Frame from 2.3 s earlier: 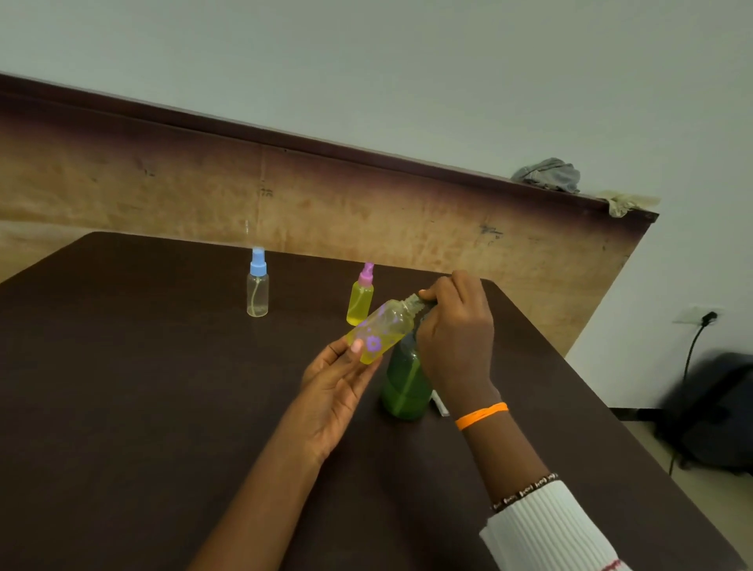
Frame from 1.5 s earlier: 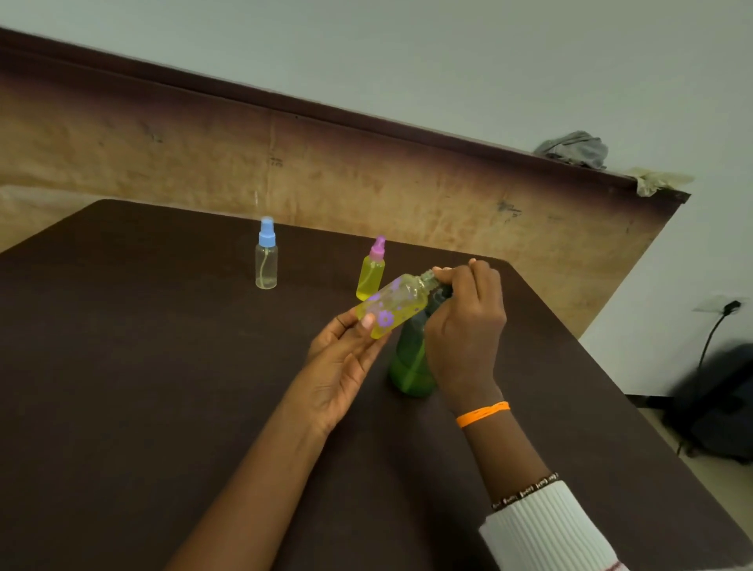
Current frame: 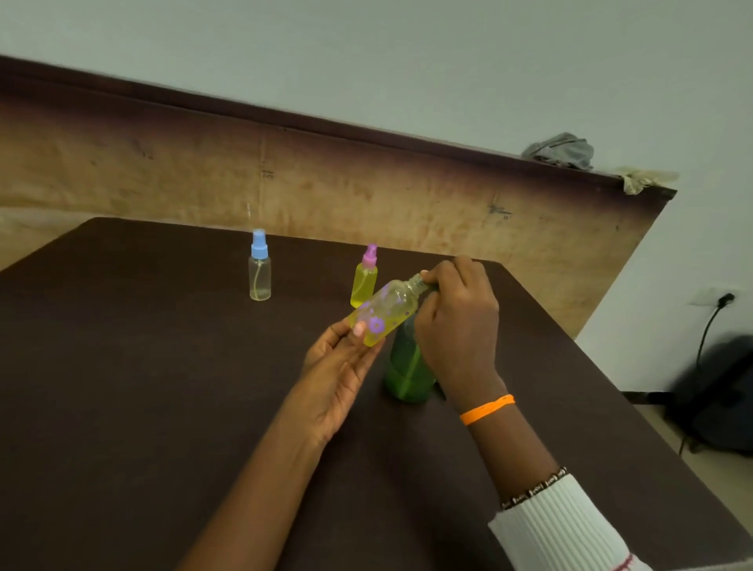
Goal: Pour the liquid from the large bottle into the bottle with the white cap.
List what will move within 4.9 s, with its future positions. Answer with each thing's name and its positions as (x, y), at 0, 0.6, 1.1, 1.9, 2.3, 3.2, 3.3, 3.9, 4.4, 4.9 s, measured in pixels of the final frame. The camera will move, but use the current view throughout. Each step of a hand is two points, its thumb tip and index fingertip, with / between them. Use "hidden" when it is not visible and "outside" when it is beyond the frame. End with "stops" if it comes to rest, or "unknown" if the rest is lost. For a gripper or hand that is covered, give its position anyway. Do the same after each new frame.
right hand: (442, 285)/(430, 291) (449, 282)/(430, 279) (450, 278)/(431, 275) (452, 301)/(433, 276) (453, 304)/(431, 278) (455, 300)/(436, 279) (454, 293)/(435, 280) (455, 285)/(435, 274) (457, 278)/(441, 278) (460, 294)/(440, 280)

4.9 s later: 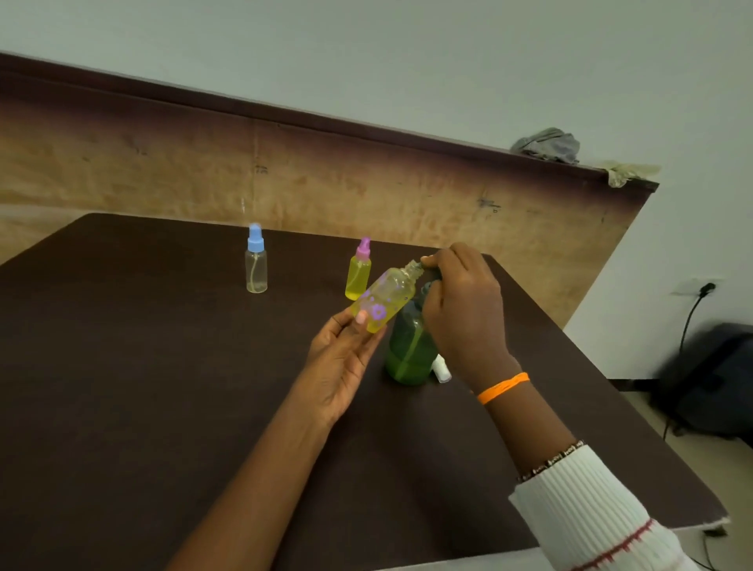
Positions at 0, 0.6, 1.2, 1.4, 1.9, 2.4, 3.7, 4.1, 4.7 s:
right hand: (450, 279)/(431, 268) (442, 284)/(427, 272) (448, 278)/(430, 275) (449, 271)/(432, 268) (445, 264)/(430, 265) (447, 263)/(431, 265) (446, 278)/(427, 269) (445, 280)/(426, 274) (443, 265)/(428, 268)

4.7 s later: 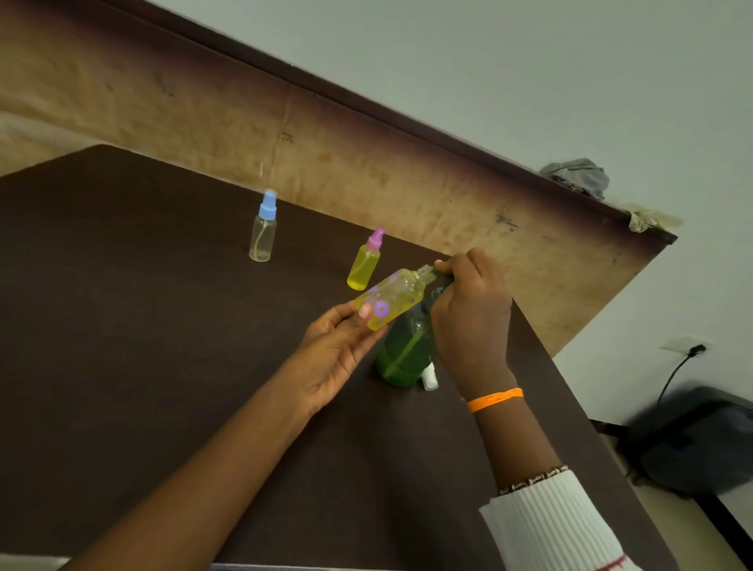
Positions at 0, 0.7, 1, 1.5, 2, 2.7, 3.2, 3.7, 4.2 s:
right hand: (458, 274)/(441, 273) (451, 292)/(435, 271) (464, 278)/(443, 270) (460, 276)/(440, 265) (450, 291)/(435, 268) (457, 278)/(441, 280) (457, 270)/(442, 274) stops

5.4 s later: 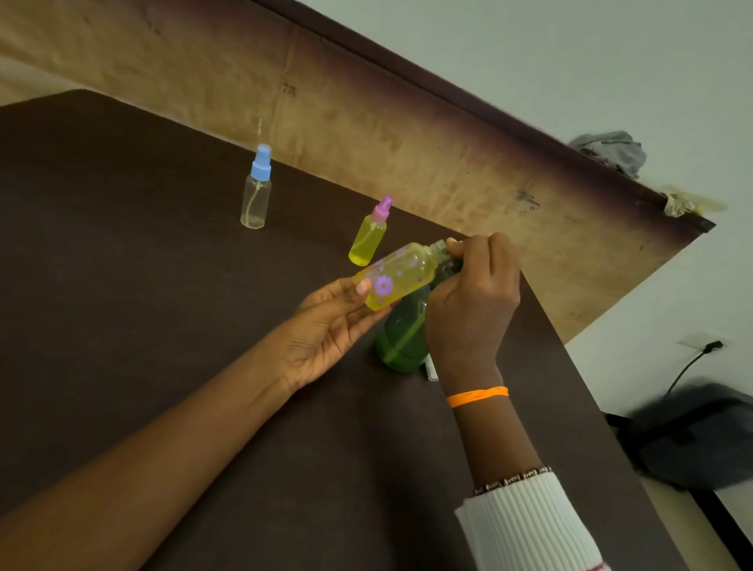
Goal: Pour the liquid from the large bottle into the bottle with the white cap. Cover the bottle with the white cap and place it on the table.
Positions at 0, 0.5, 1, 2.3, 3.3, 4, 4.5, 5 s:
white spray cap with tube: (431, 369) (431, 369) (431, 369) (431, 369) (431, 369) (431, 369) (431, 369) (447, 363)
left hand: (371, 286)/(387, 276) (371, 287)/(389, 277) (376, 282)/(389, 283) (376, 285)/(393, 285) (371, 291)/(395, 291) (374, 280)/(399, 280) (366, 272)/(396, 277) (360, 267)/(390, 273)
right hand: (470, 254)/(451, 262) (470, 250)/(452, 261) (473, 250)/(454, 265) (479, 251)/(455, 254) (475, 256)/(452, 264) (476, 276)/(461, 236) (512, 335)/(520, 280) (439, 360)/(441, 345)

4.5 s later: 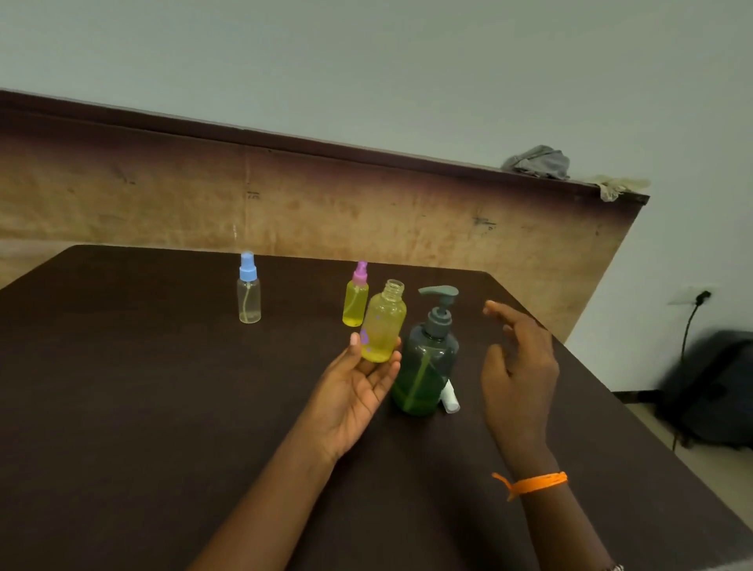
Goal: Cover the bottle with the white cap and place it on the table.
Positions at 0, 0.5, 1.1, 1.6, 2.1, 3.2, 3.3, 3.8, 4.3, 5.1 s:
clear bottle with purple flower print: (382, 324) (379, 320) (374, 318) (370, 315) (380, 320) (363, 312) (366, 309) (360, 312) (371, 313) (360, 309)
white spray cap with tube: (449, 398) (455, 390) (519, 260) (495, 233) (438, 255) (396, 265) (398, 258) (381, 254) (405, 260) (387, 254)
left hand: (360, 332)/(388, 329) (355, 330)/(381, 326) (352, 327)/(376, 324) (351, 331)/(371, 324) (359, 330)/(380, 324) (346, 318)/(360, 313) (348, 317)/(362, 310) (342, 318)/(367, 316) (354, 322)/(371, 313) (357, 325)/(357, 313)
right hand: (500, 350)/(489, 301) (449, 389)/(446, 375) (505, 269)/(501, 249) (486, 246)/(480, 222) (428, 272)/(420, 256) (403, 291)/(378, 275) (391, 290)/(380, 269) (386, 288)/(362, 269) (377, 275)/(387, 267) (369, 273)/(383, 276)

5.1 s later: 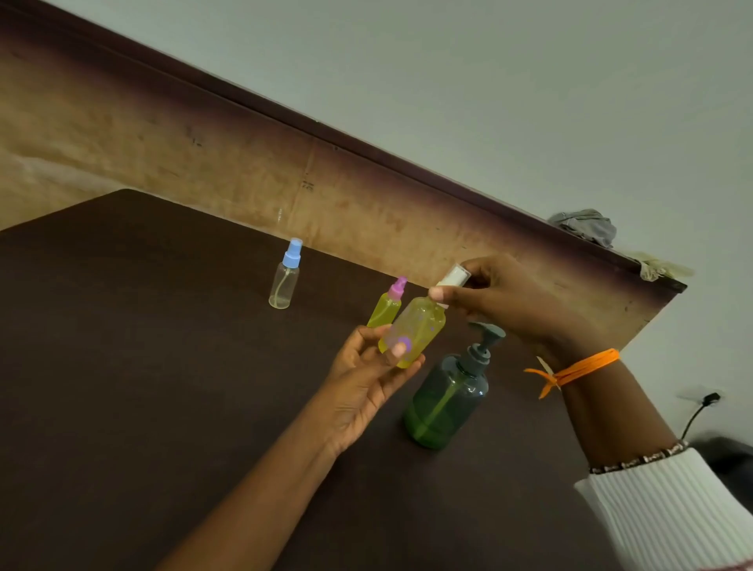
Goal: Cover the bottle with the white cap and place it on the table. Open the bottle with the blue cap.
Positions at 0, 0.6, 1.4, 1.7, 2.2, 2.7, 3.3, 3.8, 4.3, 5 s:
clear bottle with purple flower print: (414, 330) (403, 327) (361, 302) (334, 289) (337, 305) (345, 307) stops
white spray cap with tube: (452, 283) (431, 273) (393, 252) (367, 257) (353, 275) (354, 266) stops
small clear empty spray bottle: (282, 286) (282, 286) (282, 286) (282, 286) (282, 286) (283, 282) (331, 288) (349, 286) stops
blue spray cap: (292, 253) (292, 253) (292, 253) (292, 253) (292, 253) (291, 253) (366, 251) (404, 257) (402, 254) (397, 277)
left hand: (402, 344)/(400, 331) (402, 342)/(385, 337) (362, 315)/(346, 312) (338, 307)/(322, 291) (300, 307)/(308, 289) (270, 295)/(278, 280) (343, 295)/(334, 273) (349, 305)/(349, 278) (326, 275)/(351, 293) (327, 280)/(343, 279)
right hand: (424, 295)/(436, 302) (406, 277)/(420, 296) (372, 254)/(394, 291) (339, 288)/(331, 284) (332, 306)/(342, 301) (298, 284)/(313, 262) (329, 259)/(347, 260) (385, 243)/(405, 297) (379, 243)/(390, 291) (390, 269)/(394, 267)

